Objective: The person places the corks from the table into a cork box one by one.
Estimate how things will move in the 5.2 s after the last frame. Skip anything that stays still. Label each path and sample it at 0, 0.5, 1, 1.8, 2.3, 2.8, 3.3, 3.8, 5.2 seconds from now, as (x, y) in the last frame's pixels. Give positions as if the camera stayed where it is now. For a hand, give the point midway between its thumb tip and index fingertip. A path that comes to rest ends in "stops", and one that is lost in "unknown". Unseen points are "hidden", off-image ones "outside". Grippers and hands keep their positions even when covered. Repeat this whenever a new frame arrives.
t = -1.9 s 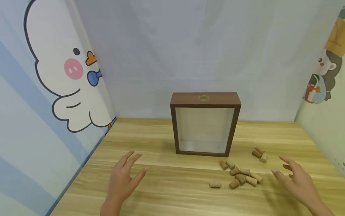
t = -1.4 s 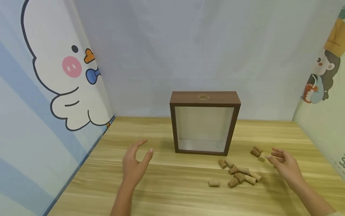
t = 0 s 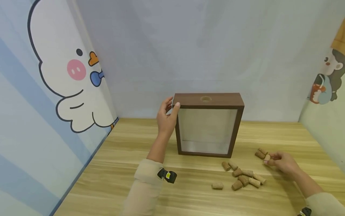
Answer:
pale cork: (267, 158) (269, 158) (274, 159) (259, 140) (255, 120) (246, 102) (232, 89) (210, 90) (186, 139)
right hand: (260, 155) (261, 154) (266, 156) (253, 139) (247, 119) (238, 101) (225, 90) (204, 91) (232, 111)

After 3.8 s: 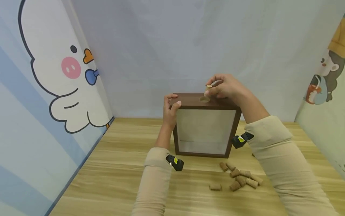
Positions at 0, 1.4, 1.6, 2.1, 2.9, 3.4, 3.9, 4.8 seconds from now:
pale cork: (208, 91) (184, 139) stops
tan cork: (260, 151) (260, 151) (260, 151) (260, 151) (260, 151) (260, 151) (261, 151) (253, 129)
right hand: (202, 91) (230, 112) (239, 118) (253, 131) (256, 144) (254, 144) (253, 146) (246, 128)

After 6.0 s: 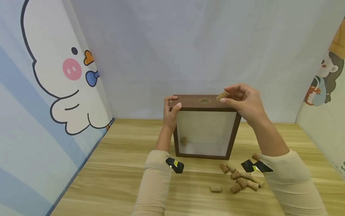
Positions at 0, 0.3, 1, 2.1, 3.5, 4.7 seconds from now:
tan cork: (223, 96) (211, 95) hidden (209, 145) stops
brown cork: (256, 157) (256, 157) (256, 157) (256, 157) (256, 157) (248, 151)
right hand: (218, 96) (207, 95) (202, 96) (235, 127) (251, 147) (241, 148)

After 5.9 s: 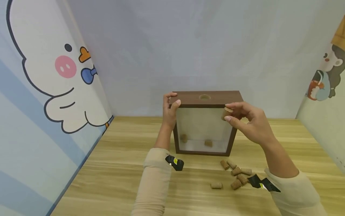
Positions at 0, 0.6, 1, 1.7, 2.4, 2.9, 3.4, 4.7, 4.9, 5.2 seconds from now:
brown cork: (227, 113) (213, 92) (206, 91) (211, 147) stops
pale cork: (217, 185) (217, 185) (217, 185) (217, 185) (217, 185) (217, 185) (216, 185) (211, 137) (211, 128) (215, 111)
right hand: (221, 114) (209, 93) (201, 91) (213, 97) (219, 139) (212, 164) (211, 178) (207, 135) (207, 127) (212, 110)

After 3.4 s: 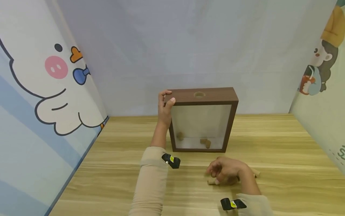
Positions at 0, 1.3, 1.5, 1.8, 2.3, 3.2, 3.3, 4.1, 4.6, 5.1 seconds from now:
pale cork: (212, 181) (206, 134) (205, 125) (209, 108) (208, 89) (200, 91) (182, 141) stops
right hand: (207, 174) (202, 132) (202, 125) (205, 108) (205, 90) (196, 89) (197, 89) (213, 124) (216, 143) (219, 151)

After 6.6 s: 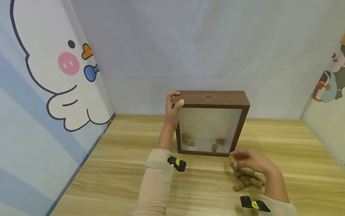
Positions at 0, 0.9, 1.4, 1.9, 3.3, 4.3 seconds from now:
brown cork: (232, 160) (221, 149) (221, 139) (230, 112) (206, 112) (206, 112)
right hand: (226, 156) (217, 148) (214, 138) (222, 114) (206, 92) (225, 134)

